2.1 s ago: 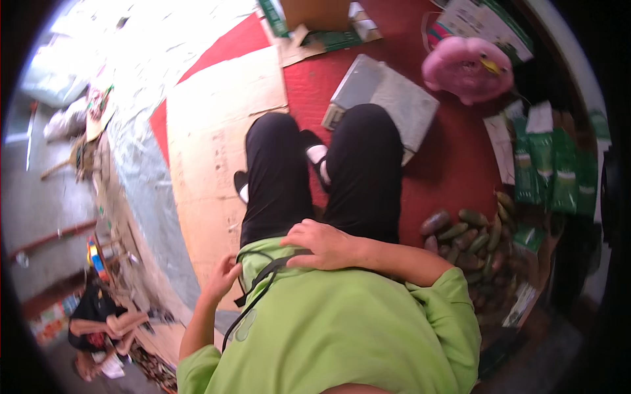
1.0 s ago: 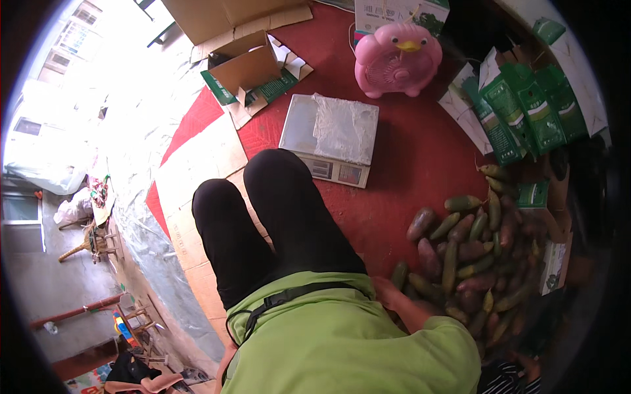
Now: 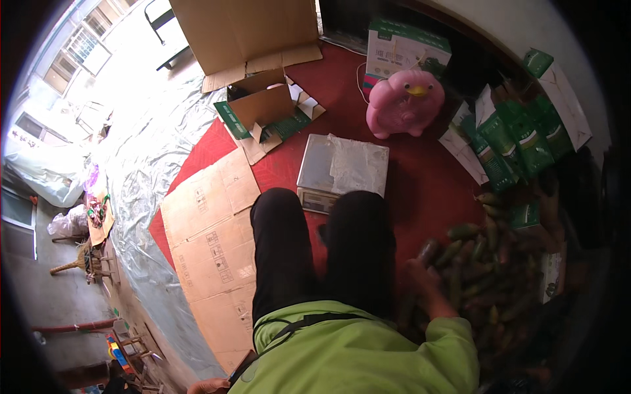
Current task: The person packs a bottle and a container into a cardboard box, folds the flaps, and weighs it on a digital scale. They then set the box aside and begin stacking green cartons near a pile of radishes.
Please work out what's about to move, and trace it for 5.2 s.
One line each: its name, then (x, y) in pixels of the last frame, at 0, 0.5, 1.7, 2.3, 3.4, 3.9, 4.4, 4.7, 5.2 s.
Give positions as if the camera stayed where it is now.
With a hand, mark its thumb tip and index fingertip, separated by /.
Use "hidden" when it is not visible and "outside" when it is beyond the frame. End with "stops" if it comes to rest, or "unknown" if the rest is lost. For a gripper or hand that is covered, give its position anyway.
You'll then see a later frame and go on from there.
brown open cardboard box: (259, 99) (259, 99) (267, 91) (267, 90) (277, 102) (257, 130) (253, 126) stops
smartphone: (243, 366) (221, 184) (259, 73) (259, 79) (282, 96) (247, 128) (242, 147) (244, 147) hidden
round pink-rimmed container: hidden hidden (282, 82) (282, 82) (282, 82) (282, 82) (282, 82) (270, 139) (275, 128)
left hand: (226, 380)/(232, 377) (215, 206)/(218, 208) (260, 84)/(256, 96) (261, 91)/(254, 96) (283, 110)/(275, 108) (240, 141)/(239, 144) (235, 154)/(228, 158) (238, 155)/(229, 157) (252, 152)/(242, 153)
right hand: (408, 267)/(404, 266) (432, 247)/(430, 249) (417, 251)/(413, 252) (308, 114)/(310, 119) (297, 108)/(294, 108) (276, 137)/(274, 138) (272, 124)/(273, 109) (268, 147)/(269, 148) (276, 124)/(276, 122)

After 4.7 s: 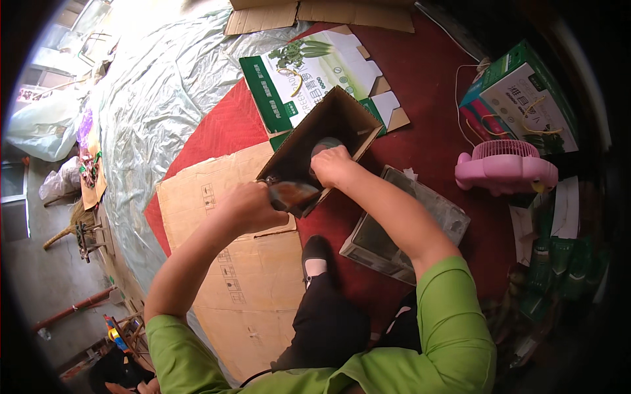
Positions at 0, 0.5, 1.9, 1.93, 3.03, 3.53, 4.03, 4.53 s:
round pink-rimmed container: (326, 153) (337, 136) (334, 131) (333, 132) (333, 133) (336, 133) (273, 206) (273, 206)
left hand: (282, 217)/(263, 202) (306, 209)/(286, 196) (314, 185)/(301, 184) (312, 184)/(301, 183) (302, 223)/(282, 185) (291, 195)/(251, 180) (290, 196)/(276, 182) (283, 198)/(273, 182)
right hand: (324, 175)/(324, 172) (345, 141)/(345, 134) (347, 130)/(345, 130) (347, 131)/(346, 131) (354, 131)/(351, 129) (357, 130)/(357, 134) (355, 129)/(355, 129) (366, 121)/(368, 114)

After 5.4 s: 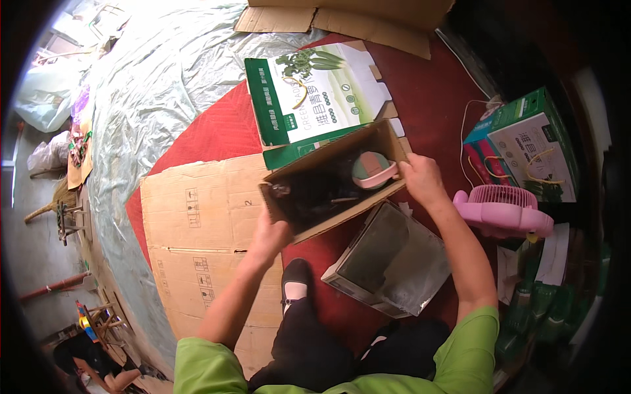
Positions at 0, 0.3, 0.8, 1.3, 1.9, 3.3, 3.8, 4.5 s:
brown open cardboard box: (333, 182) (284, 203) (239, 242) (244, 241) (244, 242) (251, 241) (247, 238) (250, 242)
left hand: (288, 223)/(288, 206) (240, 246)/(240, 227) (209, 274)/(206, 262) (276, 253)/(270, 248) (243, 259)/(246, 258) (229, 276)/(228, 267) (242, 286)/(241, 270) (254, 296)/(250, 277)
right hand: (403, 162)/(407, 167) (357, 179)/(364, 183) (296, 227)/(301, 227) (303, 230)/(306, 223) (303, 229)/(307, 223) (322, 204)/(319, 205) (361, 161)/(360, 166) (363, 151)/(370, 143)

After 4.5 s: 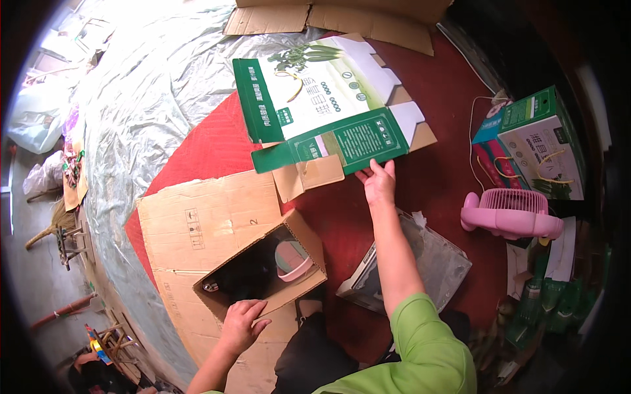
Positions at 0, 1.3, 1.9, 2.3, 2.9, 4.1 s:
brown open cardboard box: (261, 268) (257, 270) (270, 242) (271, 198) (272, 193) (266, 177)
flattened green and white carton: (325, 110) (292, 65) stops
left hand: (270, 321)/(264, 303) (216, 300)/(217, 296) (219, 279)/(224, 275) (214, 239)/(218, 243) (206, 222)/(213, 224) (211, 213)/(212, 203)
right hand: (373, 159)/(379, 150) (302, 255)/(313, 248) (325, 203)/(327, 203) (319, 154)/(319, 150) (337, 158)/(338, 156) (309, 144)/(307, 149)

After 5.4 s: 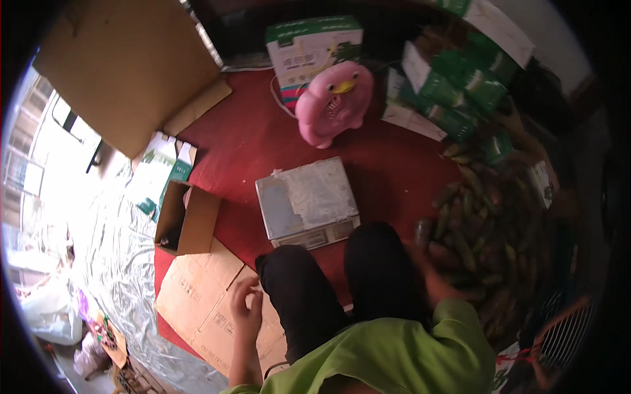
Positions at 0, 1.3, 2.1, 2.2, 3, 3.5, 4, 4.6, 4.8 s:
left hand: (261, 293)/(258, 279) (330, 224)/(335, 209) (333, 371)/(342, 365) (343, 368)/(353, 360) (325, 385)/(322, 376) (311, 384)/(307, 381) (306, 391)/(311, 391) (306, 378)/(307, 369) (310, 373)/(312, 365)
right hand: (398, 242)/(393, 245) (393, 225)/(392, 227) (422, 232)/(421, 230) (433, 232)/(430, 229) (370, 353)/(360, 346) (357, 359)/(344, 356) (344, 372)/(328, 371) (432, 322)/(430, 319) (431, 344)/(428, 343)

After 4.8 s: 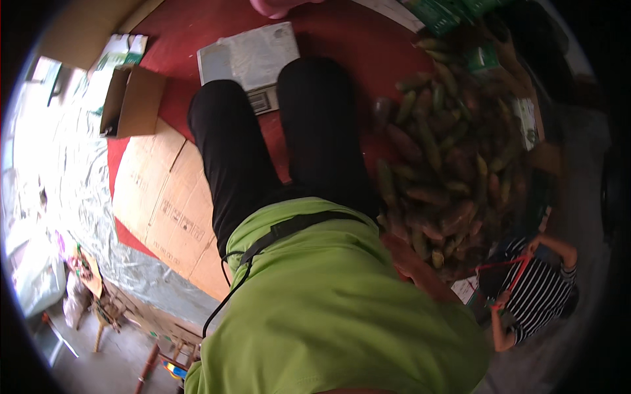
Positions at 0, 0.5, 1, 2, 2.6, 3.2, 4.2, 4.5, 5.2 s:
left hand: (244, 260)/(248, 251) (245, 248)/(250, 240) (236, 249)/(240, 241) (213, 220)/(210, 214) (271, 233)/(275, 215) (261, 240)/(277, 212) (280, 154)/(285, 138) (285, 151)/(293, 137) (286, 154)/(294, 140)
right hand: (381, 239)/(378, 238) (374, 242)/(375, 236) (378, 228)/(377, 225) (350, 178)/(355, 171) (319, 212)/(316, 202) (308, 161)/(302, 151) (309, 77)/(307, 78) (308, 72)/(304, 76) (307, 64)/(304, 72)

